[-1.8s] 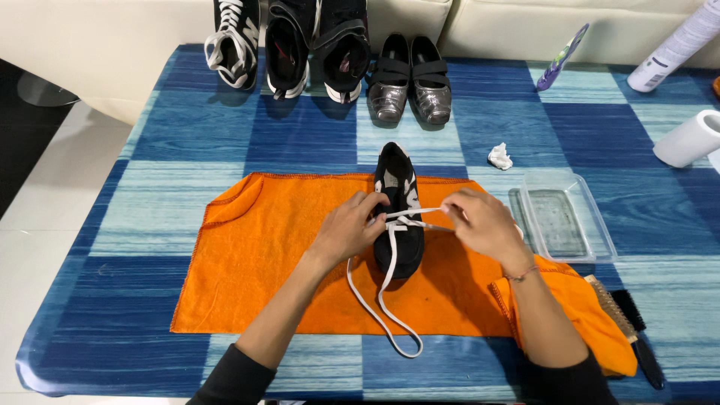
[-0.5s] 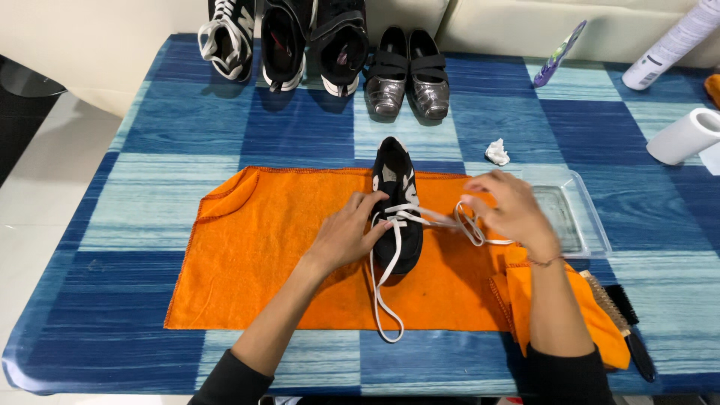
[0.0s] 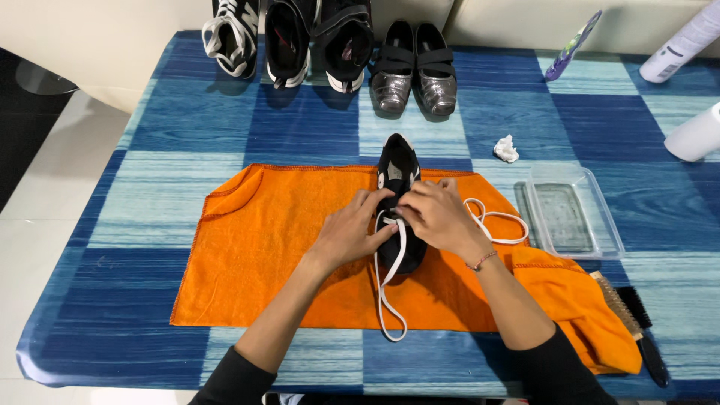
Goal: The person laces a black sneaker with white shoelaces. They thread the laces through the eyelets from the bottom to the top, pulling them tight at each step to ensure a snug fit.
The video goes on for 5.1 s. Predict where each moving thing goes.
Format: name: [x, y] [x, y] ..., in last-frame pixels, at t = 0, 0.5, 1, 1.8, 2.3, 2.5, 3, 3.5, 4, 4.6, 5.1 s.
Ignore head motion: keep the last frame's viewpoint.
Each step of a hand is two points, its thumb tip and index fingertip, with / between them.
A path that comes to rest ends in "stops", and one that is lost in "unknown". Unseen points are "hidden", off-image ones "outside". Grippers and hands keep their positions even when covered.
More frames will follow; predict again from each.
white shoelace: [396, 224] [430, 215] [395, 221] [435, 217] [461, 211] [461, 211] [450, 212] [426, 210] [462, 211] [466, 207] [429, 207]
left hand: [393, 231]/[393, 194] [391, 233]/[390, 196] [391, 233]/[391, 189] [391, 232]/[392, 192] [373, 228]/[383, 186] [371, 233]/[379, 198] [408, 252]/[396, 202] [396, 237]/[395, 201] [379, 239]/[380, 188] [381, 233]/[383, 191] [405, 245]/[400, 203]
right hand: [399, 212]/[401, 211] [478, 187]/[482, 191] [397, 215]/[400, 211] [447, 203]/[449, 193] [401, 217]/[400, 210] [402, 217]/[405, 209] [412, 211]/[413, 208] [432, 209]/[430, 206] [403, 212]/[400, 205] [406, 211]/[407, 208] [424, 203]/[423, 206]

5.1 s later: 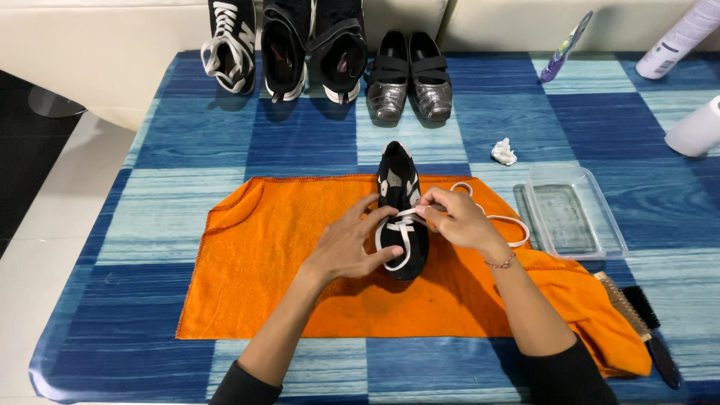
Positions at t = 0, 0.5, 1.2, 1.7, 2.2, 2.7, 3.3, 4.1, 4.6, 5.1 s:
white shoelace: [428, 214] [438, 216] [437, 216] [431, 213] [431, 218] [435, 217] [429, 219] [435, 219] [426, 220] [439, 224]
left hand: [403, 253]/[398, 212] [400, 264]/[394, 213] [407, 284]/[393, 197] [408, 287]/[392, 198] [405, 286]/[389, 199] [407, 280]/[392, 197] stops
right hand: [422, 211]/[421, 213] [445, 204]/[443, 205] [405, 217]/[407, 218] [410, 215]/[408, 215] [430, 202]/[432, 212] [403, 220]/[405, 214] [429, 199]/[434, 204] [406, 213]/[408, 214] [424, 201]/[428, 203] [442, 196]/[444, 201]

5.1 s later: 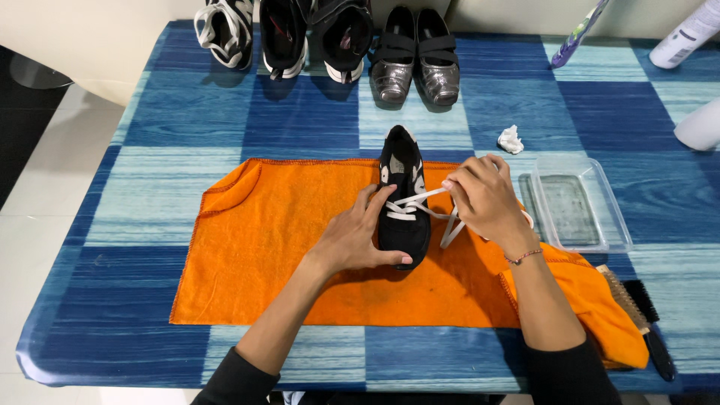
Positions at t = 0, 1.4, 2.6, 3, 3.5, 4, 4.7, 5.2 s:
white shoelace: [443, 210] [446, 206] [482, 207] stops
left hand: [410, 265]/[394, 185] [408, 258]/[390, 182] [403, 211]/[396, 171] [390, 197]/[383, 187] [388, 198]/[378, 184] [381, 200]/[372, 187] [393, 164]/[379, 171] [396, 161]/[386, 166]
right hand: [448, 182]/[450, 187] [418, 207]/[420, 206] [418, 196]/[406, 181] [422, 189]/[423, 184] [422, 193]/[422, 187] [428, 192]/[426, 183] [422, 192]/[418, 186] [416, 185]/[419, 164]

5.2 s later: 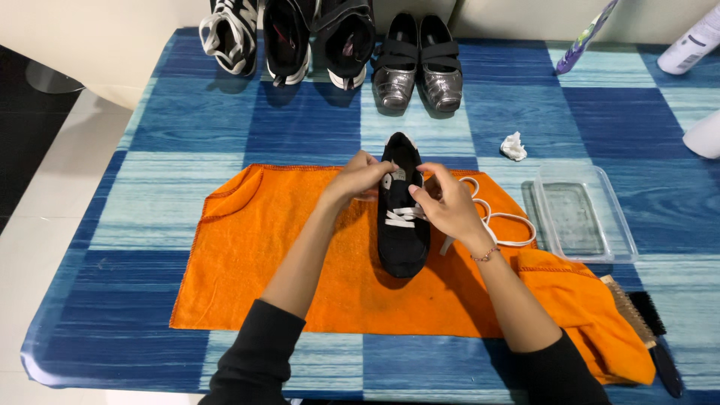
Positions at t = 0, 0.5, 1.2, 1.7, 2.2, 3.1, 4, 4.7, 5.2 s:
left hand: [395, 169]/[385, 173] [395, 174]/[382, 147] [376, 187]/[372, 164] [365, 188]/[370, 167] [374, 190]/[379, 168] [375, 183]/[375, 163] [377, 164]/[384, 164] [375, 155]/[385, 135] [397, 129]/[395, 129]
right hand: [415, 193]/[418, 172] [431, 199]/[428, 177] [405, 221]/[392, 192] [403, 228]/[391, 191] [404, 232]/[393, 188] [399, 224]/[388, 192] [404, 213]/[411, 173] [410, 154]/[400, 135] [396, 128]/[396, 129]

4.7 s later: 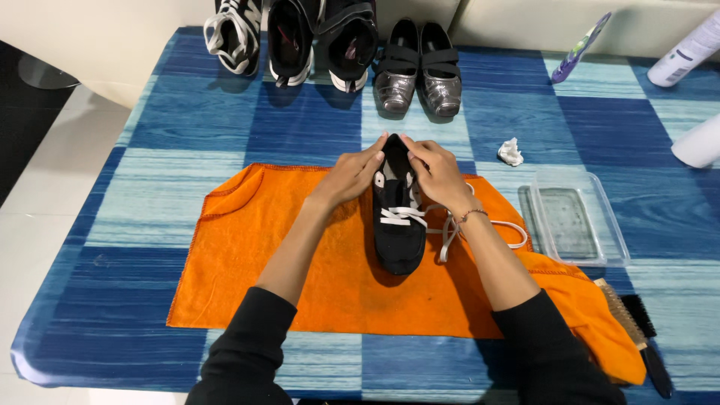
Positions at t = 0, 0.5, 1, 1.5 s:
left hand: [379, 154]/[388, 135] [400, 130]/[397, 130] [381, 133]/[390, 127] [382, 133]/[391, 133]
right hand: [412, 155]/[402, 136] [398, 129]/[398, 130] [408, 127]/[402, 130] [404, 135]/[401, 132]

